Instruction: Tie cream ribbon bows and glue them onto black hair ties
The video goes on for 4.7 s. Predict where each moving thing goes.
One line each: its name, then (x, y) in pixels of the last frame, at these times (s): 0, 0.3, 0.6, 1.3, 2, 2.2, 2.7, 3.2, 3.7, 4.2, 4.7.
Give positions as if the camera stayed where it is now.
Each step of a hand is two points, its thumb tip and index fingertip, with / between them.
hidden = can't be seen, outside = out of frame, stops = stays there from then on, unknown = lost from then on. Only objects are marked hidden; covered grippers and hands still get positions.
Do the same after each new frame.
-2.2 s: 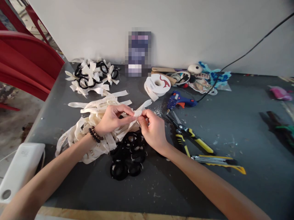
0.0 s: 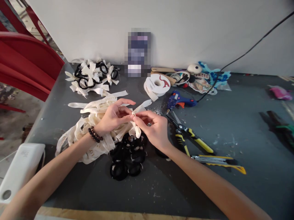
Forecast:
left hand: (136, 118)/(134, 104) (135, 118)/(135, 103) (138, 120)/(136, 107) (137, 120)/(132, 119) (138, 126)/(130, 114) (137, 126)/(129, 115) (138, 126)/(130, 110) (138, 125)/(135, 110) (137, 120)/(134, 109) (137, 123)/(135, 104) (132, 114)/(128, 99)
right hand: (134, 118)/(134, 117) (138, 117)/(134, 119) (138, 118)/(136, 119) (140, 118)/(133, 113) (137, 119)/(138, 122) (135, 120)/(138, 125) (135, 119)/(132, 120) (138, 117)/(137, 118) (136, 118)/(136, 119) (134, 118)/(136, 121) (138, 117)/(137, 117)

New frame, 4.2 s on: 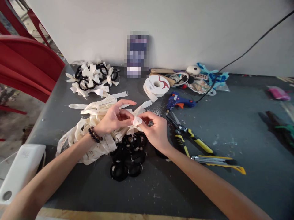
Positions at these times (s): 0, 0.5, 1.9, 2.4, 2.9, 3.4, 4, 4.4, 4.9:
cream ribbon bow: (136, 123) (132, 118) (135, 120) (137, 117) (138, 117) (137, 117) (135, 119) (132, 119) (132, 114)
left hand: (136, 124)/(135, 105) (132, 115)/(128, 100) (134, 119)/(134, 100) (135, 118)/(133, 101) (135, 117)/(137, 115) (136, 119)/(133, 117) (135, 123)/(133, 114) (135, 114)/(130, 116) (129, 106)/(128, 102)
right hand: (134, 119)/(136, 122) (138, 118)/(137, 118) (136, 119)/(136, 122) (136, 116)/(137, 120) (138, 115)/(138, 118) (140, 116)/(139, 119) (136, 120)/(133, 121) (135, 119)/(134, 121) (139, 115)/(137, 116)

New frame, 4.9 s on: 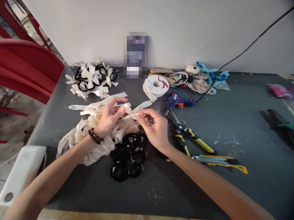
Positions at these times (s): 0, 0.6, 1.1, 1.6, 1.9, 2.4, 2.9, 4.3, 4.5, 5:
cream ribbon bow: (132, 114) (136, 119) (135, 113) (134, 115) (134, 116) (131, 110) (134, 114) stops
left hand: (128, 107)/(127, 102) (139, 127)/(137, 113) (131, 110)/(126, 109) (132, 112)/(129, 115) (129, 107)/(132, 108) (132, 111)/(129, 105) (135, 117)/(132, 106) (135, 116)/(132, 101) (136, 119)/(132, 101) (136, 118)/(132, 116)
right hand: (138, 115)/(136, 116) (139, 115)/(137, 115) (137, 117)/(144, 104) (137, 116)/(143, 105) (136, 116)/(142, 107) (136, 117)/(141, 106) (135, 118)/(137, 121) (138, 115)/(139, 114) (137, 116)/(137, 117) (138, 116)/(139, 114)

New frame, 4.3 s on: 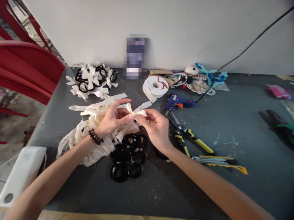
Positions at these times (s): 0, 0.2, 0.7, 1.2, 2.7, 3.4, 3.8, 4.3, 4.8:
left hand: (135, 117)/(132, 102) (136, 119)/(132, 102) (136, 119)/(132, 117) (132, 114)/(127, 111) (136, 120)/(133, 115) (135, 118)/(129, 110) (134, 116)/(132, 116) stops
right hand: (138, 116)/(139, 115) (137, 117)/(137, 117) (138, 116)/(139, 115) (134, 119)/(138, 114) (135, 118)/(134, 118) stops

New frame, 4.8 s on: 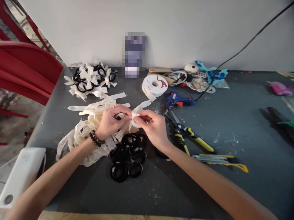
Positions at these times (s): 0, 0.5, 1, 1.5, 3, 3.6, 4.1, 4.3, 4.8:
cream ribbon bow: (134, 117) (134, 118) (134, 119) (132, 117) (130, 112) (131, 112) (133, 114) (134, 118) (137, 123)
left hand: (133, 118)/(132, 116) (136, 122)/(133, 119) (136, 122)/(130, 121) (133, 120)/(133, 111) (129, 109)/(129, 104) (134, 117)/(130, 104) (133, 118)/(133, 113) (131, 118)/(133, 116) (133, 120)/(135, 121)
right hand: (134, 118)/(134, 118) (135, 117)/(134, 117) (134, 119)/(134, 117) (136, 119)/(135, 111) (137, 116)/(142, 108) (152, 110)/(152, 102) (180, 95)/(179, 90) (179, 108)/(180, 99) (178, 105)/(189, 107)

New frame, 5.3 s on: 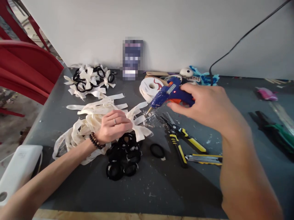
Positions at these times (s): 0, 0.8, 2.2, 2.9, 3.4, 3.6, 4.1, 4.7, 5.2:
cream ribbon bow: (137, 127) (138, 129) (137, 128) (138, 126) (136, 124) (134, 122) (133, 117) (136, 126) (137, 128)
blue hot glue gun: (171, 93) (154, 102) (156, 97) (174, 104) (164, 104) stops
black hair tie: (157, 151) (157, 151) (157, 151) (157, 151) (157, 151) (157, 151) (157, 152) (146, 119) (141, 118)
left hand: (131, 127)/(134, 130) (132, 129)/(134, 132) (132, 129)/(133, 131) (131, 127)/(132, 129) (130, 122)/(129, 124) (130, 121)/(128, 123) (128, 118)/(126, 120) (131, 126)/(131, 127) (133, 128)/(132, 128)
right hand: (170, 102)/(183, 101) (161, 108)/(162, 107) (164, 104)/(166, 100) (176, 110)/(185, 109) (172, 107)/(177, 112) (175, 105)/(179, 108) (159, 147)/(157, 144) (144, 128)/(145, 122) (137, 124)/(140, 124)

